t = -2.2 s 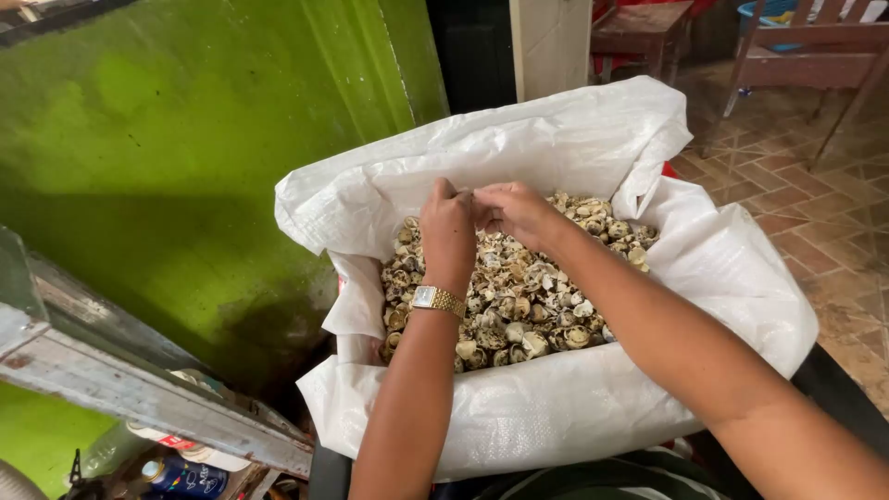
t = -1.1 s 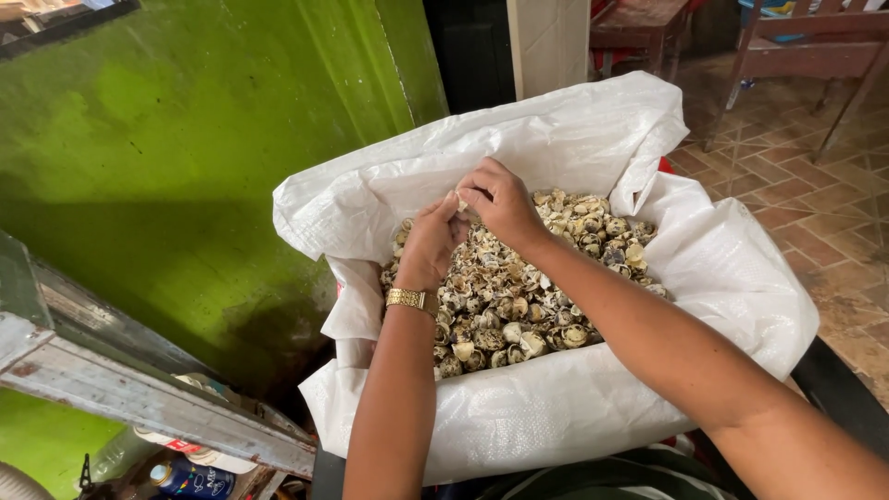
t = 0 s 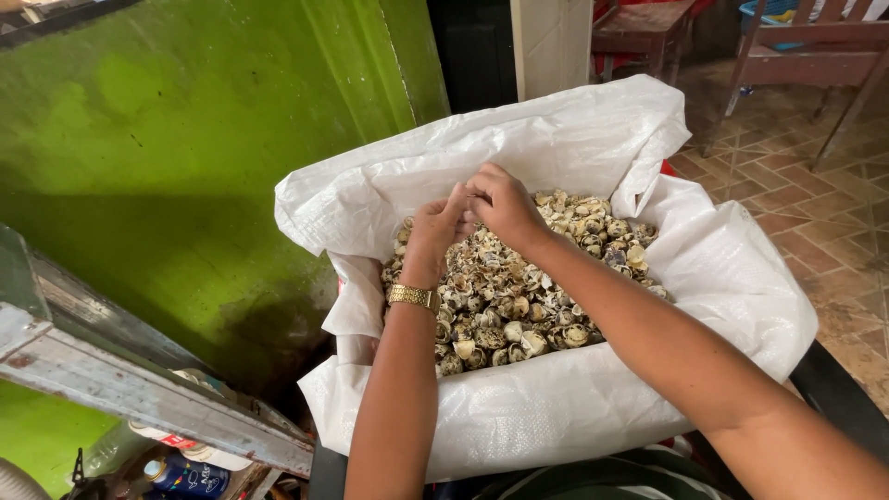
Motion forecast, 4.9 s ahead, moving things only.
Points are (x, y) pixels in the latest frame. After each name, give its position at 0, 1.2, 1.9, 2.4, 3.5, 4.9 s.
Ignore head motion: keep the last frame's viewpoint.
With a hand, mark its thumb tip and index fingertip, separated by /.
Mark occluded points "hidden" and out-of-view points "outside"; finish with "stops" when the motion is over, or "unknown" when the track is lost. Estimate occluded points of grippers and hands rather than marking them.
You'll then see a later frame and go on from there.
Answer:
bunch of speckled quail eggshells: hidden hidden hidden (484, 230) (470, 217) (463, 197)
left hand: (466, 184)/(475, 206) (446, 201)/(451, 203) (452, 217)/(456, 231) (471, 241)/(468, 253) (454, 198)/(476, 217) (464, 200)/(455, 195)
right hand: (466, 202)/(468, 203) (483, 252)/(477, 255) (484, 262)/(477, 257) (489, 232)/(484, 237) (466, 200)/(471, 209) (466, 214)/(463, 189)

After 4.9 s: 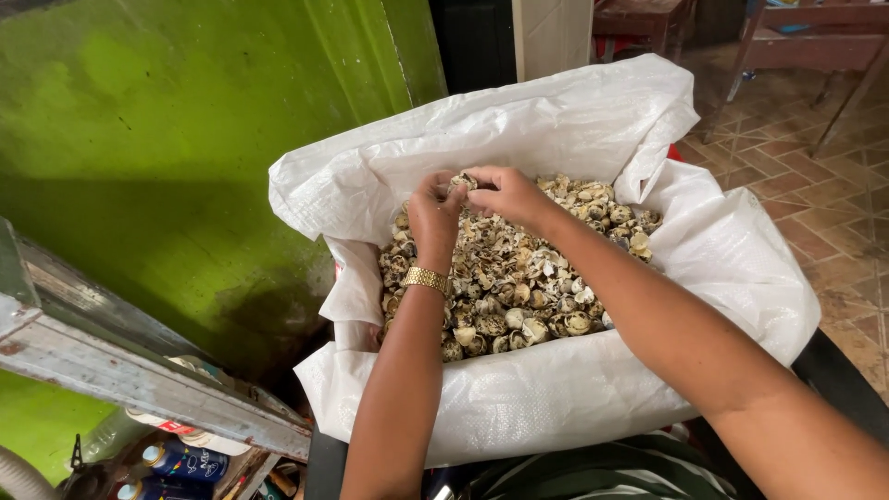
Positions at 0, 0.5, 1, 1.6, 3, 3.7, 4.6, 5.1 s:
left hand: (464, 185)/(455, 180) (478, 184)/(472, 189) (474, 191)/(473, 179) (458, 188)/(457, 179) (463, 182)/(470, 201) (459, 173)/(475, 200) (466, 171)/(487, 200) (455, 169)/(480, 201)
right hand: (466, 200)/(463, 174) (468, 176)/(472, 180) (483, 174)/(484, 188) (456, 192)/(455, 162) (468, 172)/(456, 169) (462, 172)/(462, 182) (471, 173)/(471, 185) (466, 181)/(466, 178)

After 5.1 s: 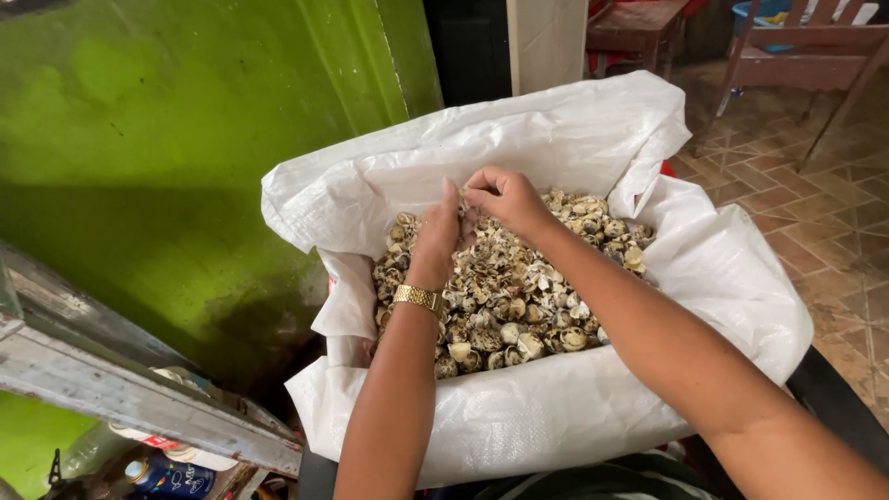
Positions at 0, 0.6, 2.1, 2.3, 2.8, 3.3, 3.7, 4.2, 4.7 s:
left hand: (450, 182)/(474, 214) (456, 191)/(474, 207) (464, 183)/(487, 195) (472, 190)/(484, 213) (447, 238)/(447, 243) (492, 208)/(481, 183) (477, 196)/(468, 191) (467, 190)/(486, 201) (449, 185)/(473, 198)
right hand: (460, 195)/(461, 191) (468, 188)/(469, 195) (469, 187)/(466, 185) (469, 190)/(470, 197) (484, 258)/(491, 258) (479, 191)/(485, 197) (486, 182)/(483, 193) (466, 188)/(472, 191) (458, 201)/(454, 188)

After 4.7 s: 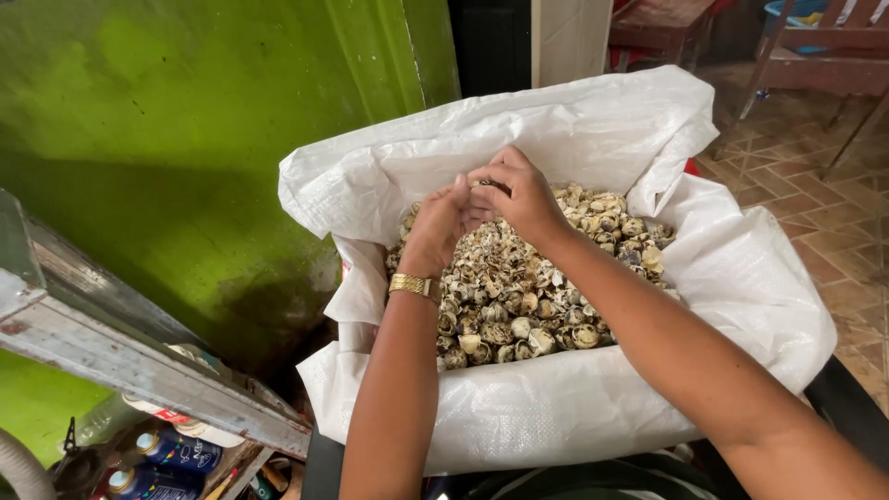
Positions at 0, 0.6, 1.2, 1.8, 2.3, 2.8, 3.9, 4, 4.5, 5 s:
quail eggshell fragments: hidden hidden hidden hidden hidden (493, 189) (456, 189) (446, 173) hidden hidden
speckled quail eggshell: hidden hidden hidden hidden hidden hidden hidden hidden (496, 213) (495, 162)
left hand: (465, 174)/(488, 188) (497, 182)/(486, 168) (472, 183)/(473, 194) (463, 210)/(467, 205) (460, 197)/(462, 217) (497, 202)/(484, 191) (467, 191)/(470, 210) (467, 212)/(461, 198) (487, 215)/(498, 209) (502, 181)/(492, 181)
right hand: (474, 190)/(470, 177) (505, 162)/(498, 165) (491, 188)/(483, 184) (479, 243)/(489, 236) (491, 224)/(476, 214) (492, 180)/(496, 197) (502, 193)/(500, 191) (497, 207)/(497, 191) (506, 234)/(488, 216) (495, 160)/(489, 179)

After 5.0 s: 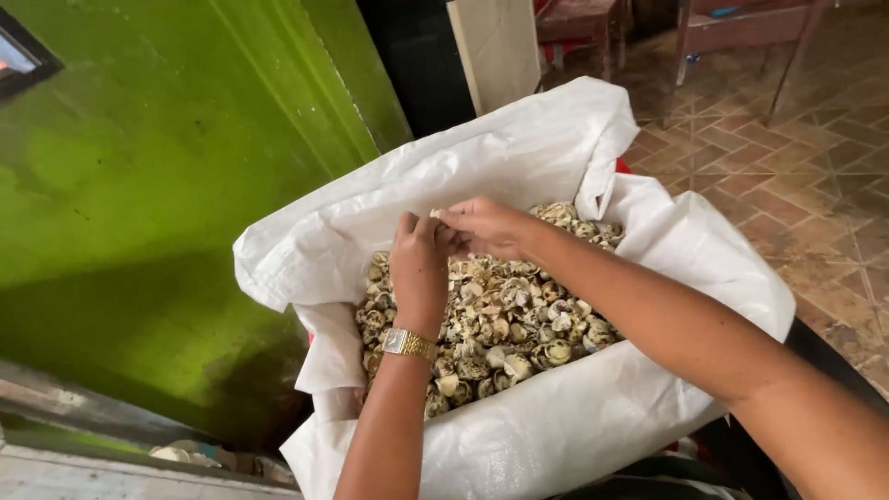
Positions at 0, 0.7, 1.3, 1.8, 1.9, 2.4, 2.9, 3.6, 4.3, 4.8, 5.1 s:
speckled quail eggshell: (438, 215) (440, 232) (440, 241) (443, 242) (440, 245) hidden hidden hidden hidden hidden hidden
left hand: (448, 232)/(439, 234) (444, 236)/(439, 246) (440, 237)/(431, 253) (455, 247)/(446, 243) (438, 242)/(438, 251) (379, 232)/(385, 225) (388, 236)/(394, 236) (470, 264)/(454, 248) (431, 251)/(435, 263) (455, 245)/(454, 259) (435, 242)/(451, 254)
right hand: (436, 213)/(437, 231) (436, 226)/(449, 242) (437, 222)/(442, 252) (447, 241)/(450, 258) (443, 244)/(446, 265) (439, 388)/(420, 375) (440, 391)/(430, 388) (459, 252)/(457, 268) (459, 281)/(467, 278) (454, 248)/(467, 267) (462, 246)/(459, 249)

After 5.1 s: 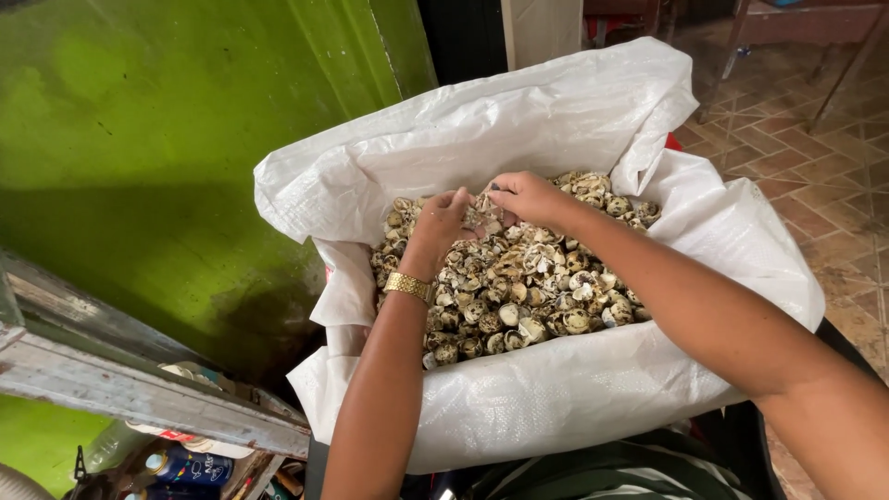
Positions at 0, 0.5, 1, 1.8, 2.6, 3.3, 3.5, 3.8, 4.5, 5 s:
bunch of speckled quail eggshells: (485, 201) (483, 194) (476, 197) (470, 201) (460, 184) (474, 186) stops
left hand: (465, 189)/(478, 205) (478, 192)/(477, 193) (491, 210)/(474, 217) (446, 174)/(467, 203) (468, 188)/(466, 188) (473, 195)/(468, 192) (474, 195)/(475, 186) (473, 194)/(475, 199) (476, 198)/(472, 203) (466, 179)/(459, 195)
right hand: (491, 198)/(487, 201) (481, 197)/(490, 212) (479, 187)/(474, 212) (468, 228)/(462, 191) (473, 194)/(470, 200) (472, 191)/(475, 194) (483, 184)/(474, 194) (488, 186)/(479, 196) (477, 185)/(470, 190) (475, 169)/(463, 189)

